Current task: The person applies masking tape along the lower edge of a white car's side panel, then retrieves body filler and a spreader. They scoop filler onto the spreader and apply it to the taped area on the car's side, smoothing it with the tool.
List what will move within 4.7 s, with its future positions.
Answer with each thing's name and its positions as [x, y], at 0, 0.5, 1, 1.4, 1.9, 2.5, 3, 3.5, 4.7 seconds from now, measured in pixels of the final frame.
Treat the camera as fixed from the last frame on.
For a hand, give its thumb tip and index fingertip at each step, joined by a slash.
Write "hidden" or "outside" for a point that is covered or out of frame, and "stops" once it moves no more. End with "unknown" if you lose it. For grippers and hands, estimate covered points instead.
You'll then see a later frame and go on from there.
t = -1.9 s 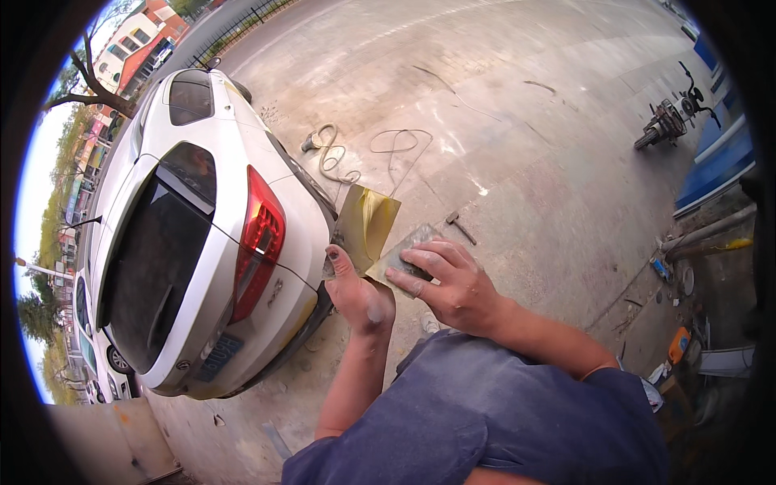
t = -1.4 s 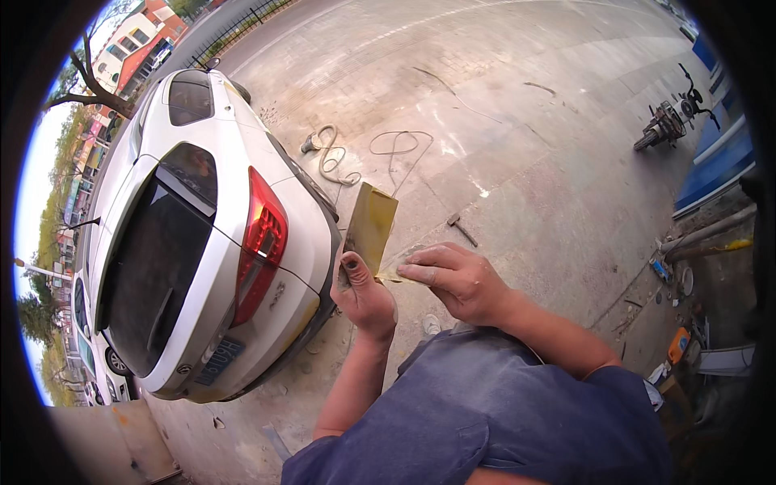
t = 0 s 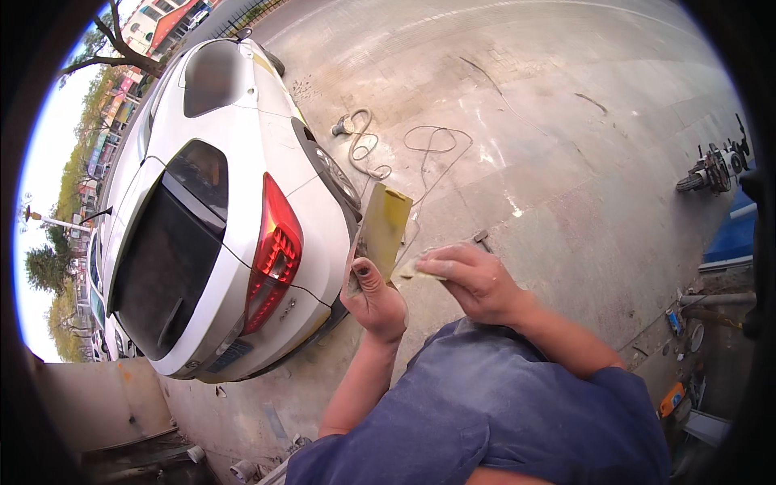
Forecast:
wide filler mixing blade coated in yellow putty: [380, 233] [431, 192] [434, 183] [415, 185] [421, 197] [422, 185] [427, 195] [402, 185] [415, 170]
small gray metal filler spreader: [422, 267] [492, 168] [465, 169] [482, 144] [459, 167] [449, 197] [477, 169] [446, 200] [461, 185]
left hand: [355, 259]/[370, 237] [392, 198]/[414, 179] [418, 202]/[413, 185] [381, 200]/[394, 181] [385, 206]/[402, 184] [412, 207]/[409, 188] [387, 201]/[405, 177] [376, 201]/[395, 183] [385, 186]/[403, 166]
right hand: [444, 269]/[425, 252] [495, 186]/[478, 159] [484, 194]/[469, 167] [496, 164]/[482, 140] [480, 196]/[458, 174] [471, 212]/[451, 191] [480, 182]/[465, 153] [470, 211]/[446, 194] [475, 204]/[452, 189]

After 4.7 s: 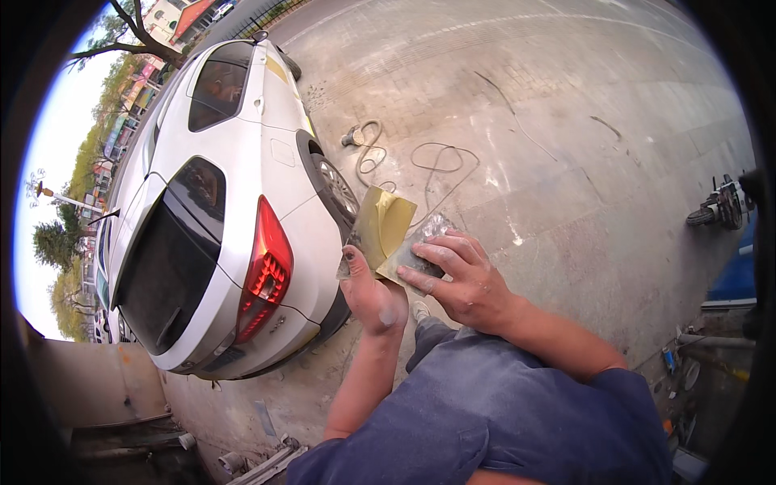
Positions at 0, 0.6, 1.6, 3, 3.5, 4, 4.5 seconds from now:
wide filler mixing blade coated in yellow putty: [378, 230] [368, 184] [357, 59] [361, 10] [363, 9] outside outside
small gray metal filler spreader: [418, 253] [423, 166] [368, 46] [370, 12] outside outside outside
left hand: [344, 249]/[370, 223] [339, 195]/[361, 184] [344, 63]/[351, 65] [357, 12]/[359, 15] [350, 10]/[356, 9] outside/[341, 2] outside
right hand: [433, 272]/[406, 259] [435, 184]/[420, 162] [379, 55]/[369, 43] [378, 14]/[369, 8] [377, 1]/outside outside outside

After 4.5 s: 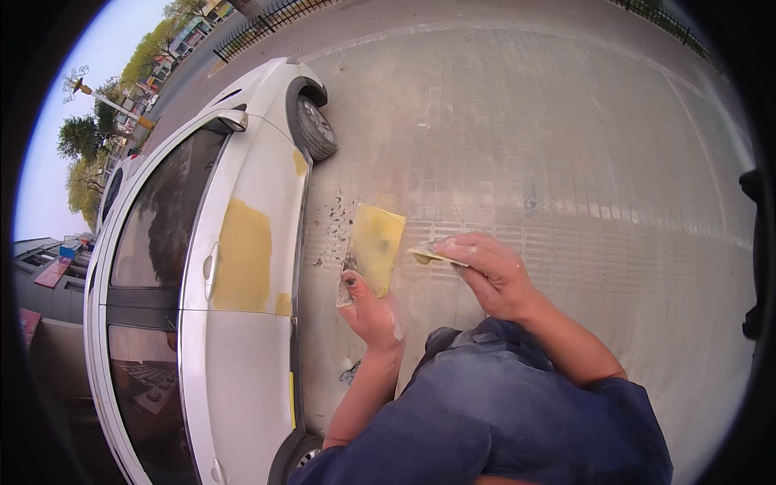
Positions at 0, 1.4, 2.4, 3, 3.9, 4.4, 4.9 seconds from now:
wide filler mixing blade coated in yellow putty: [375, 250] [336, 57] [320, 21] [321, 22] [322, 14] [320, 20] [316, 17]
small gray metal filler spreader: [438, 253] [356, 34] [329, 21] [330, 9] [335, 6] [325, 7] [321, 13]
left hand: [351, 277]/[365, 246] [316, 61]/[326, 59] [315, 22]/[317, 26] [311, 24]/[313, 24] [320, 12]/[318, 18] [311, 22]/[311, 24] [318, 15]/[313, 22]
right hand: [456, 266]/[438, 246] [364, 39]/[353, 33] [338, 23]/[327, 18] [337, 11]/[327, 7] [343, 6]/[334, 4] [334, 8]/[323, 5] [326, 12]/[318, 13]

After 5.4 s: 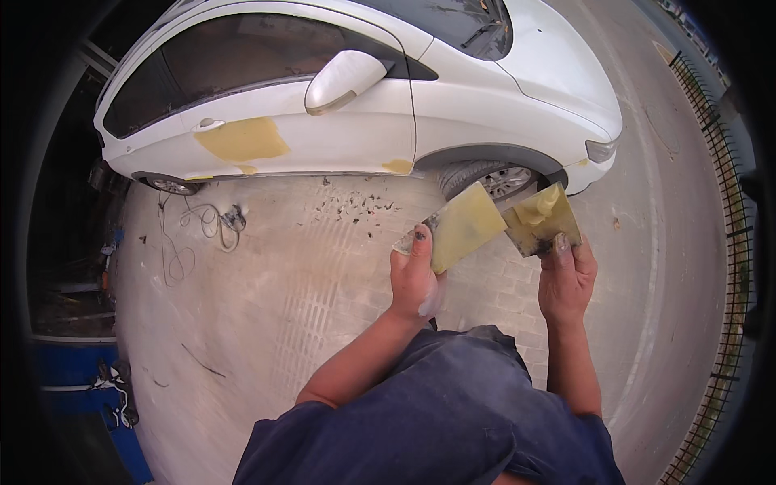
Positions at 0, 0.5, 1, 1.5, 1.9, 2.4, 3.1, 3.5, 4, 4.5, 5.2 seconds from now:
wide filler mixing blade coated in yellow putty: [460, 228] [360, 218] [314, 297] [268, 334] [202, 349] [174, 348] [140, 306] [131, 301] [127, 311] [116, 304] [104, 281]
small gray metal filler spreader: [542, 221] [419, 215] [362, 303] [323, 295] [261, 334] [230, 330] [185, 299] [165, 291] [149, 285] [150, 299] [132, 267]
left hand: [419, 229]/[443, 211] [329, 238]/[355, 213] [306, 328]/[308, 299] [245, 357]/[254, 332] [196, 373]/[202, 349] [171, 367]/[176, 349] [137, 327]/[141, 312] [128, 312]/[134, 304] [121, 328]/[125, 315] [114, 316]/[118, 308] [100, 293]/[104, 285]
right hand: [544, 247]/[541, 215] [424, 246]/[390, 230] [366, 313]/[333, 309] [298, 315]/[270, 307] [236, 346]/[213, 351] [198, 335]/[181, 335] [156, 296]/[143, 304] [136, 291]/[127, 291] [123, 292]/[117, 289] [125, 294]/[117, 299] [108, 257]/[105, 260]

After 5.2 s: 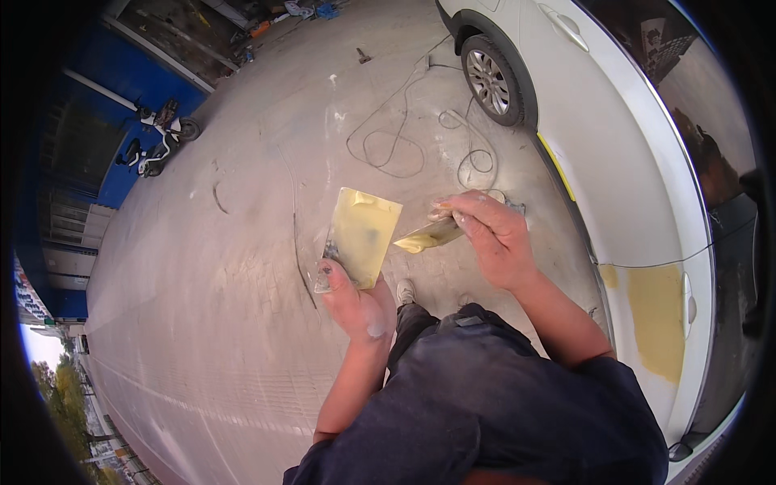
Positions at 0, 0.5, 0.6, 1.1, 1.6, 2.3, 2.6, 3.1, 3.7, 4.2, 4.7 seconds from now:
wide filler mixing blade coated in yellow putty: [361, 236] [342, 254] [362, 282] [360, 292] [344, 272] [344, 278] [347, 279] [385, 269] [413, 173] [380, 152] [339, 139]
small gray metal filler spreader: [430, 233] [447, 277] [447, 277] [446, 293] [448, 296] [453, 294] [458, 293] [463, 237] [414, 143] [420, 117] [375, 136]
left hand: [322, 265]/[343, 233] [325, 253]/[337, 252] [347, 277]/[358, 280] [356, 291]/[352, 293] [343, 274]/[335, 274] [341, 278]/[334, 279] [343, 279]/[338, 280] [381, 266]/[382, 267] [391, 165]/[415, 160] [344, 146]/[371, 137] [311, 151]/[335, 142]
right hand: [454, 224]/[432, 210] [520, 276]/[517, 276] [507, 296]/[505, 298] [440, 309]/[450, 307] [439, 308]/[452, 306] [443, 307]/[452, 307] [459, 306]/[462, 308] [466, 252]/[462, 247] [444, 180]/[422, 148] [458, 167]/[432, 129] [389, 172]/[373, 136]

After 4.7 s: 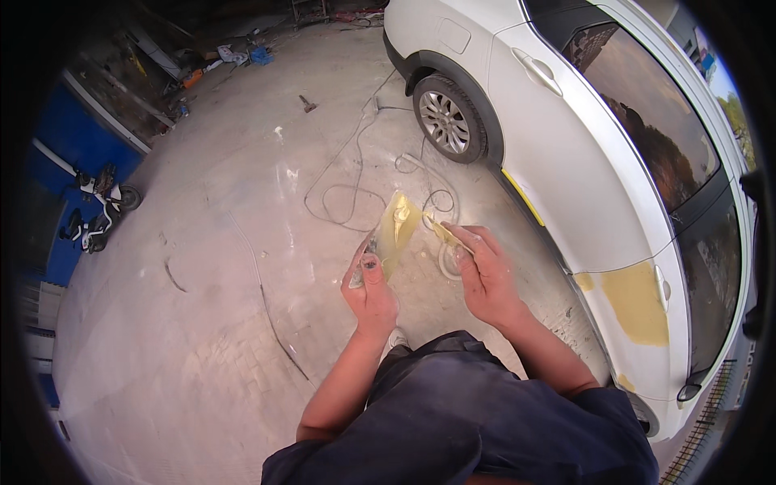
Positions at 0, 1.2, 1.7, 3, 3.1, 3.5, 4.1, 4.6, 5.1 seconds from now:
wide filler mixing blade coated in yellow putty: [393, 235] [307, 257] [315, 263] [375, 139] [405, 130] [444, 112] [498, 103] [548, 92] [615, 115]
small gray metal filler spreader: [449, 235] [345, 267] [345, 248] [419, 155] [449, 126] [489, 128] [523, 114] [515, 206] [501, 198]
left hand: [366, 254]/[380, 235] [280, 289]/[301, 263] [307, 295]/[306, 262] [346, 147]/[361, 143] [384, 135]/[389, 133] [425, 101]/[431, 114] [485, 83]/[498, 99] [548, 62]/[556, 77] [625, 90]/[630, 109]
right hand: [453, 266]/[439, 232] [374, 288]/[332, 278] [357, 259]/[337, 238] [432, 176]/[416, 149] [452, 153]/[445, 123] [492, 146]/[490, 122] [513, 133]/[518, 105] [523, 209]/[521, 209] [505, 202]/[505, 201]

